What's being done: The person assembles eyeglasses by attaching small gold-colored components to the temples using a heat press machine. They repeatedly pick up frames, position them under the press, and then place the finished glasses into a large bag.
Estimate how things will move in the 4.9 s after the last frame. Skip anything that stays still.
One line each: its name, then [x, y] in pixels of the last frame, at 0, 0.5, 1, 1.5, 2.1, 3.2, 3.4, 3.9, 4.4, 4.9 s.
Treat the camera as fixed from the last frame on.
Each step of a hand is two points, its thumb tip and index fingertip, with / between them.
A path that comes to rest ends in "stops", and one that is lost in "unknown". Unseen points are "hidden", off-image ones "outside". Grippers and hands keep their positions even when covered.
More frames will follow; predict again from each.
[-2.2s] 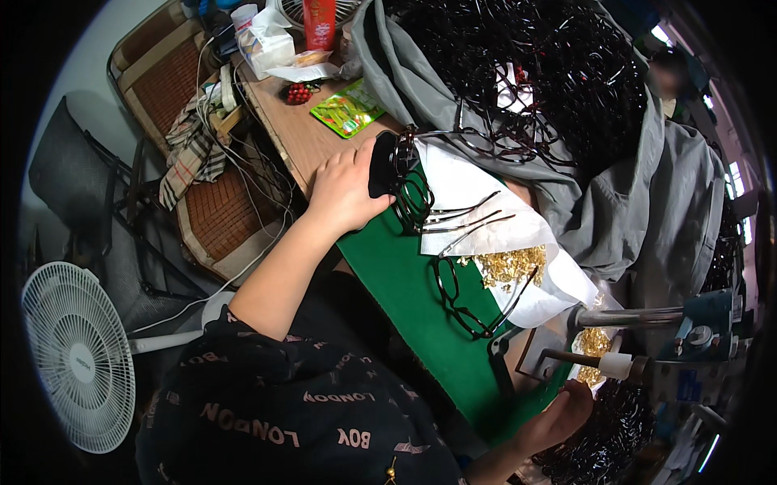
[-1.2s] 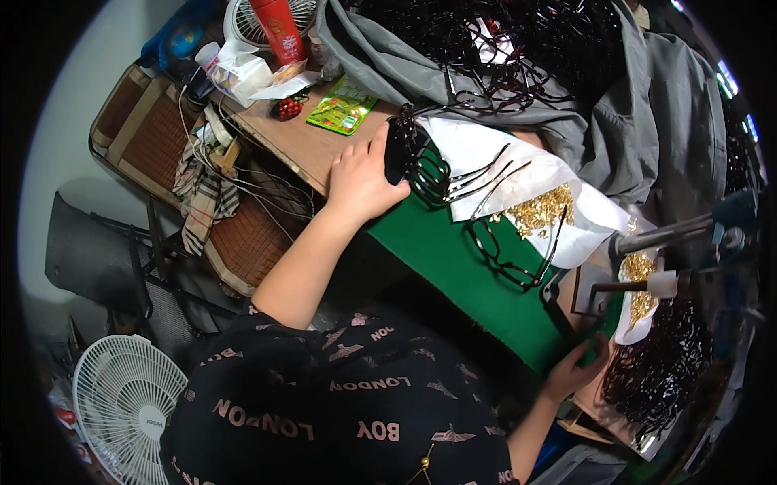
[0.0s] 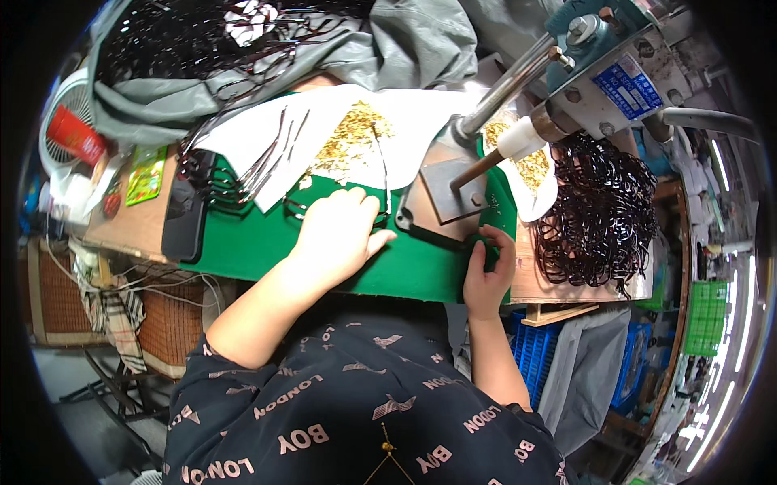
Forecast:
dark red tortoiseshell eyeglass frame: [340, 204] [371, 212] [384, 217] [395, 230] [416, 228] [492, 162] [507, 136] [246, 194] [247, 197] hidden
dark red tortoiseshell eyeglass frame: hidden hidden hidden hidden hidden hidden hidden hidden [258, 46] [167, 165]
metal press lever: [714, 121] [714, 121] [714, 121] [714, 121] [714, 121] [696, 149] [691, 155] [705, 126] stops
left hand: [388, 240]/[369, 214] [409, 249]/[414, 222] [437, 276]/[466, 223] [432, 277]/[454, 211] [443, 285]/[466, 205] [546, 165]/[532, 121] [550, 154]/[536, 112] [274, 204]/[266, 171] [238, 48]/[242, 46] [160, 80]/[174, 42]
right hand: [481, 243]/[487, 228] [515, 169]/[520, 166] [499, 162]/[503, 162] [524, 207]/[519, 207] [456, 264]/[486, 212] unknown

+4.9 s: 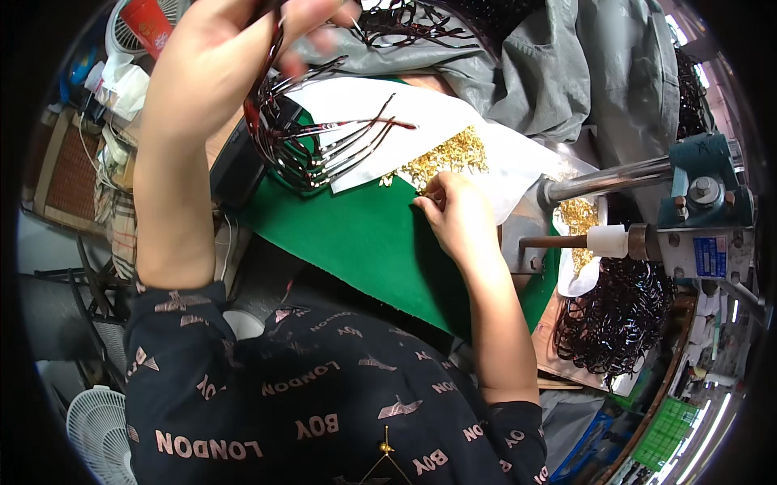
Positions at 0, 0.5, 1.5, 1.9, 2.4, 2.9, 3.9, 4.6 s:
dark red tortoiseshell eyeglass frame: [273, 109] [327, 162] [385, 183] [445, 210] [451, 222] [467, 215] [484, 212] [514, 229]
small gold ornament: hidden hidden hidden hidden [498, 270] [498, 263] [512, 247] hidden
left hand: [309, 6]/outside [277, 191]/[314, 78] [423, 248]/[442, 165] [479, 284]/[508, 202] [471, 283]/[514, 223] [493, 280]/[519, 240] [505, 281]/[533, 216] [532, 260]/[549, 213]
right hand: [424, 202]/[436, 192] [451, 199]/[459, 199] [460, 201]/[473, 198] [484, 264]/[515, 263] [479, 281]/[510, 275] [499, 277]/[509, 268] [505, 265]/[519, 253] [523, 288]/[528, 269]

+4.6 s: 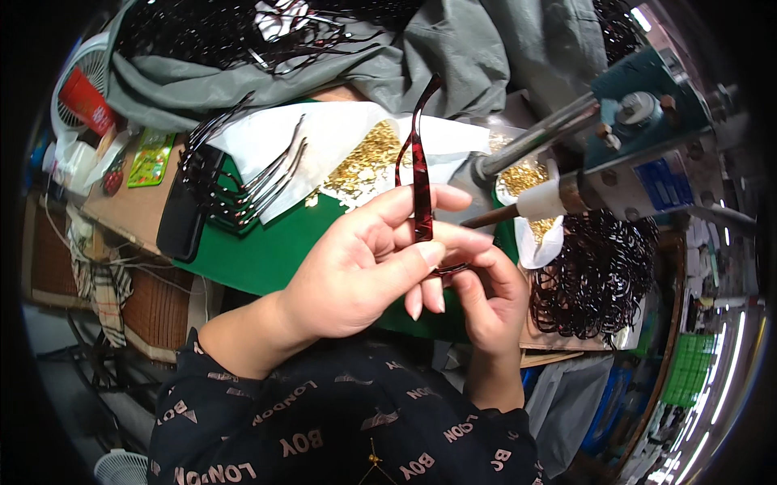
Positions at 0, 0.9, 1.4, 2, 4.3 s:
dark red tortoiseshell eyeglass frame: [422, 218] [519, 197] [344, 229] [326, 227] [506, 205]
metal press lever: [725, 218] [701, 260] [735, 219] [735, 219] hidden
left hand: [438, 247]/[456, 191] [564, 221]/[571, 170] [310, 182]/[332, 158] [372, 257]/[371, 222] [566, 225]/[566, 172]

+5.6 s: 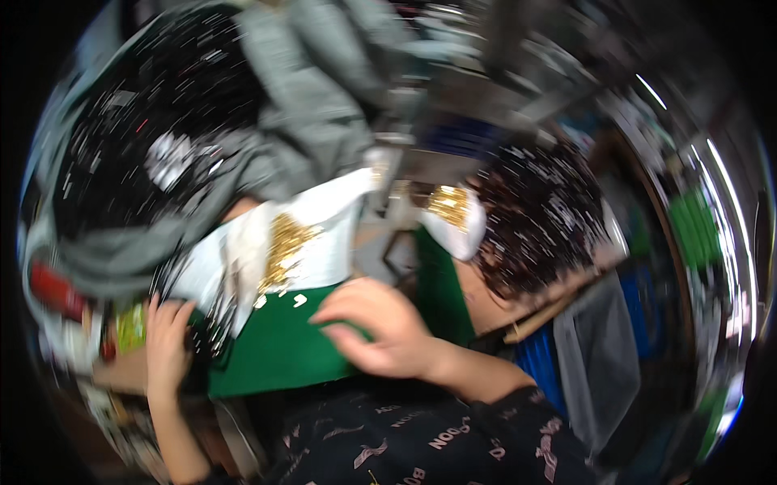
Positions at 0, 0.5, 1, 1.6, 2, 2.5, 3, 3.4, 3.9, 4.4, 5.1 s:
stack of dark eyeglass frames: [206, 315] [357, 407] [617, 233] hidden hidden hidden hidden hidden hidden hidden hidden
dark red tortoiseshell eyeglass frame: hidden hidden hidden hidden [190, 173] [181, 228] [252, 335] [248, 341] [247, 341] [257, 316] [302, 298]
left hand: [181, 339]/[189, 309] [311, 410]/[337, 361] [304, 350]/[314, 316] [258, 310]/[259, 286] [195, 187]/[187, 184] [179, 194]/[170, 185] [245, 326]/[237, 292] [189, 325]/[160, 308] [208, 329]/[205, 317] [289, 345]/[255, 286] [339, 326]/[327, 283]
right hand: [336, 333]/[328, 318] [387, 423]/[375, 387] [614, 232]/[616, 241] [626, 237]/[624, 236] [506, 276]/[501, 270] [342, 331]/[331, 318] [317, 318]/[316, 311] [334, 341]/[331, 333] [343, 349]/[346, 339] [344, 330]/[349, 321] [349, 321]/[344, 309]

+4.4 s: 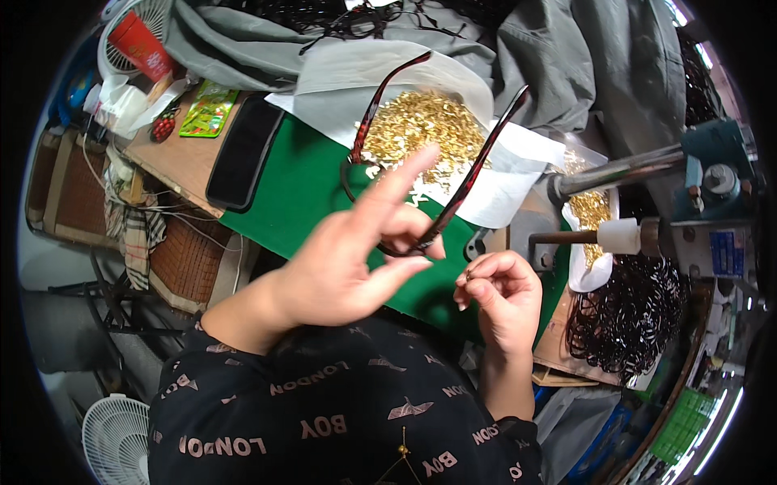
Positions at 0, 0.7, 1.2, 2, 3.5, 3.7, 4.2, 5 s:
dark red tortoiseshell eyeglass frame: [395, 200] [445, 214] [446, 212] [481, 226] [570, 216] [463, 232] [421, 236] [512, 265]
small gold ornament: [467, 276] [480, 266] [482, 265] hidden hidden hidden hidden hidden
left hand: [416, 262]/[434, 171] [467, 273]/[494, 225] [469, 272]/[495, 221] [493, 298]/[524, 237] [569, 202]/[579, 181] [412, 174]/[443, 149] [392, 219]/[401, 165] [510, 315]/[553, 244]
right hand: [469, 281]/[476, 274] [480, 276]/[487, 263] [481, 274]/[493, 263] [489, 274]/[527, 255] unknown

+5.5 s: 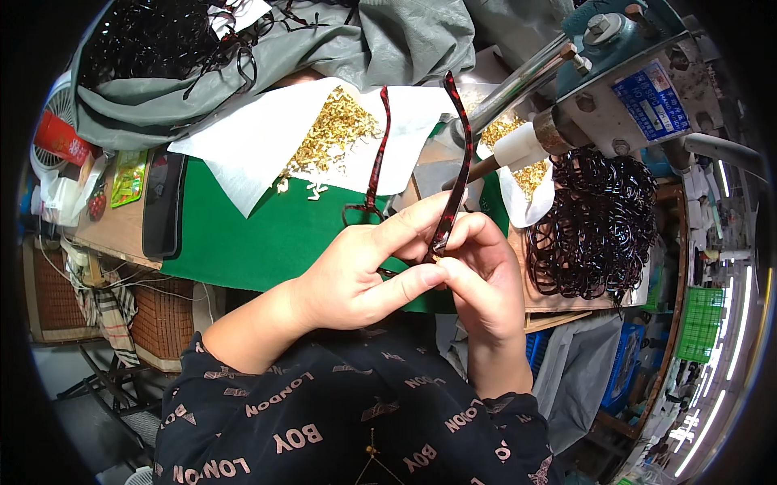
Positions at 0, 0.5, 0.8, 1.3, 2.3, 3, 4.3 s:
dark red tortoiseshell eyeglass frame: [407, 218] [426, 219] [484, 188] [492, 159] [229, 178] stops
dark red tortoiseshell eyeglass frame: hidden hidden hidden hidden [237, 36] [149, 247] [386, 191]
metal press lever: [726, 149] [726, 149] [726, 149] [731, 167] [723, 149] stops
small gold ornament: [436, 257] [482, 223] [509, 202] hidden hidden hidden hidden
left hand: [432, 279]/[447, 190] [449, 274]/[469, 181] [514, 235]/[501, 135] [556, 179]/[547, 122] [245, 54]/[236, 58] [77, 189]/[85, 132] [432, 248]/[448, 206]
right hand: [444, 260]/[449, 242] [464, 244]/[454, 237] [534, 209]/[517, 198] unknown

